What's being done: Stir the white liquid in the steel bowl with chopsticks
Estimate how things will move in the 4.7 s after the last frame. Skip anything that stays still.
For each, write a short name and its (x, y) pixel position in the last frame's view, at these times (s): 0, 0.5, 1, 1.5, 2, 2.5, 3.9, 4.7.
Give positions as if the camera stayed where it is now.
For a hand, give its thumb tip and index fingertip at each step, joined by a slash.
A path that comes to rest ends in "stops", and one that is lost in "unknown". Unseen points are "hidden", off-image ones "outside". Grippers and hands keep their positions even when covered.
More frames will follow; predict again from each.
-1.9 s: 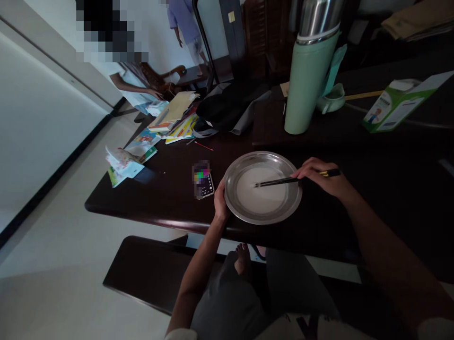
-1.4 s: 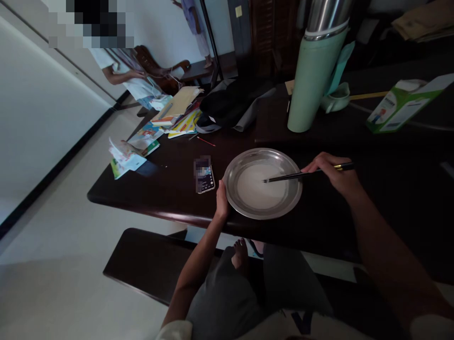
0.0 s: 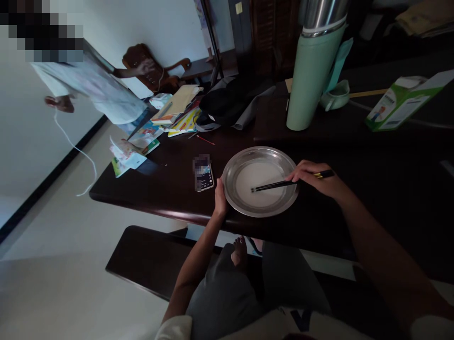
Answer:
black chopsticks with gold bands: (292, 182) (295, 176) (304, 173) (302, 178) (290, 180) (300, 173) (293, 182) (280, 177)
right hand: (295, 172)/(295, 182) (295, 167)/(295, 177) (305, 159)/(304, 174) (301, 164)/(303, 179) (294, 170)/(293, 180) (301, 162)/(300, 174) (296, 170)/(296, 180) (286, 167)/(287, 179)

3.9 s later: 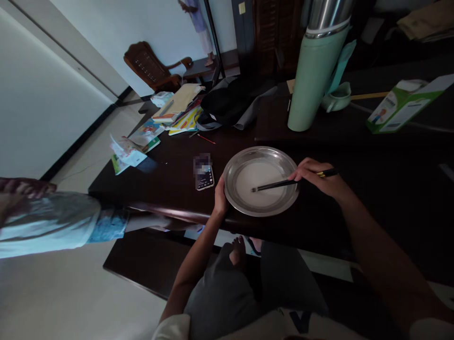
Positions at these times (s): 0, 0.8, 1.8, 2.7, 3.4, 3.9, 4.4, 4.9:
black chopsticks with gold bands: (294, 181) (281, 176) (267, 178) hidden (181, 165) (176, 171) (182, 169) (181, 168)
round steel bowl: (261, 181) (255, 181) (239, 176) (203, 166) (178, 171) (177, 174) stops
left hand: (222, 177)/(230, 171) (221, 177)/(226, 170) (211, 178)/(211, 165) (178, 168)/(180, 157) (153, 174)/(157, 165) (147, 173)/(153, 173) (142, 174)/(153, 173) (144, 175)/(153, 176)
right hand: (297, 169)/(297, 180) (287, 167)/(287, 179) (269, 168)/(271, 179) unknown

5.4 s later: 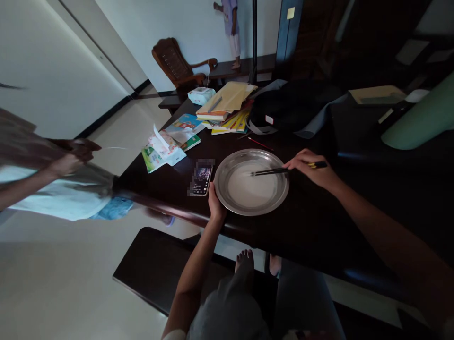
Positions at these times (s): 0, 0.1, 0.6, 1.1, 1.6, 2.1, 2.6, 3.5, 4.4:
black chopsticks with gold bands: (288, 170) (301, 167) (305, 172) (300, 179) (292, 179) (287, 178) (292, 169) (292, 170) (279, 167)
right hand: (289, 163)/(288, 172) (299, 154)/(298, 169) (300, 157)/(301, 173) (298, 163)/(299, 178) (293, 167)/(294, 178) (289, 168)/(290, 177) (291, 166)/(290, 174) (291, 163)/(290, 171) (277, 163)/(277, 170)

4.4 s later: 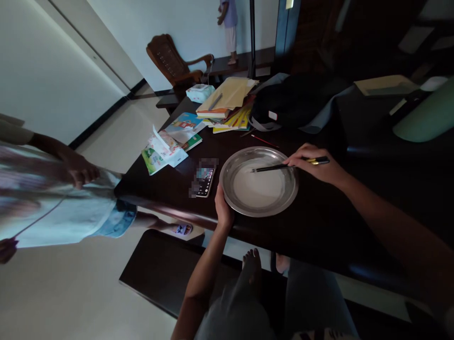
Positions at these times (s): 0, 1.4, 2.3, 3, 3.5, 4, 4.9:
black chopsticks with gold bands: (291, 165) (289, 171) (292, 170) (312, 166) (312, 165) (310, 165) (304, 165)
right hand: (289, 160)/(288, 168) (290, 168)/(289, 174) (293, 167)/(291, 172) (305, 154)/(306, 168) (303, 153)/(306, 167) (302, 155)/(303, 168) (298, 158)/(298, 168)

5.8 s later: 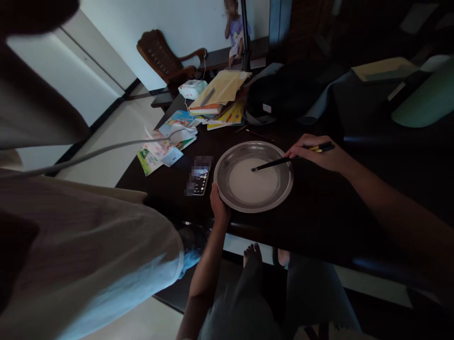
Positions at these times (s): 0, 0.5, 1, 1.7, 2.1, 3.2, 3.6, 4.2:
black chopsticks with gold bands: (293, 158) (293, 165) (293, 165) (302, 158) (301, 155) (293, 165) (304, 163) (283, 168)
right hand: (289, 152)/(287, 159) (289, 154)/(292, 164) (292, 153)/(293, 163) (297, 146)/(299, 158) (296, 146)/(298, 157) (290, 156)/(291, 164) (295, 151)/(298, 163) (284, 162)/(284, 168)

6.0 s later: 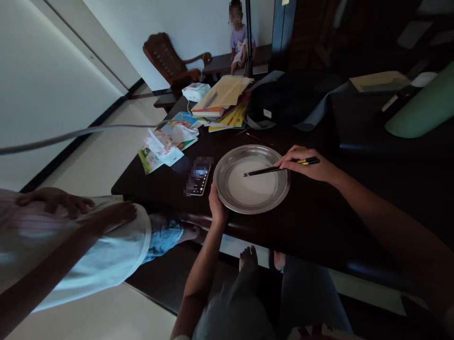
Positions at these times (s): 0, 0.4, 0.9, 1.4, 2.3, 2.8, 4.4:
black chopsticks with gold bands: (282, 167) (280, 172) (281, 169) (289, 164) (290, 162) (298, 163) (285, 167)
right hand: (281, 164)/(281, 170) (280, 165)/(280, 172) (280, 164)/(281, 171) (284, 157)/(286, 167) (287, 156)/(286, 166) (289, 153)/(293, 166) (283, 161)/(284, 169)

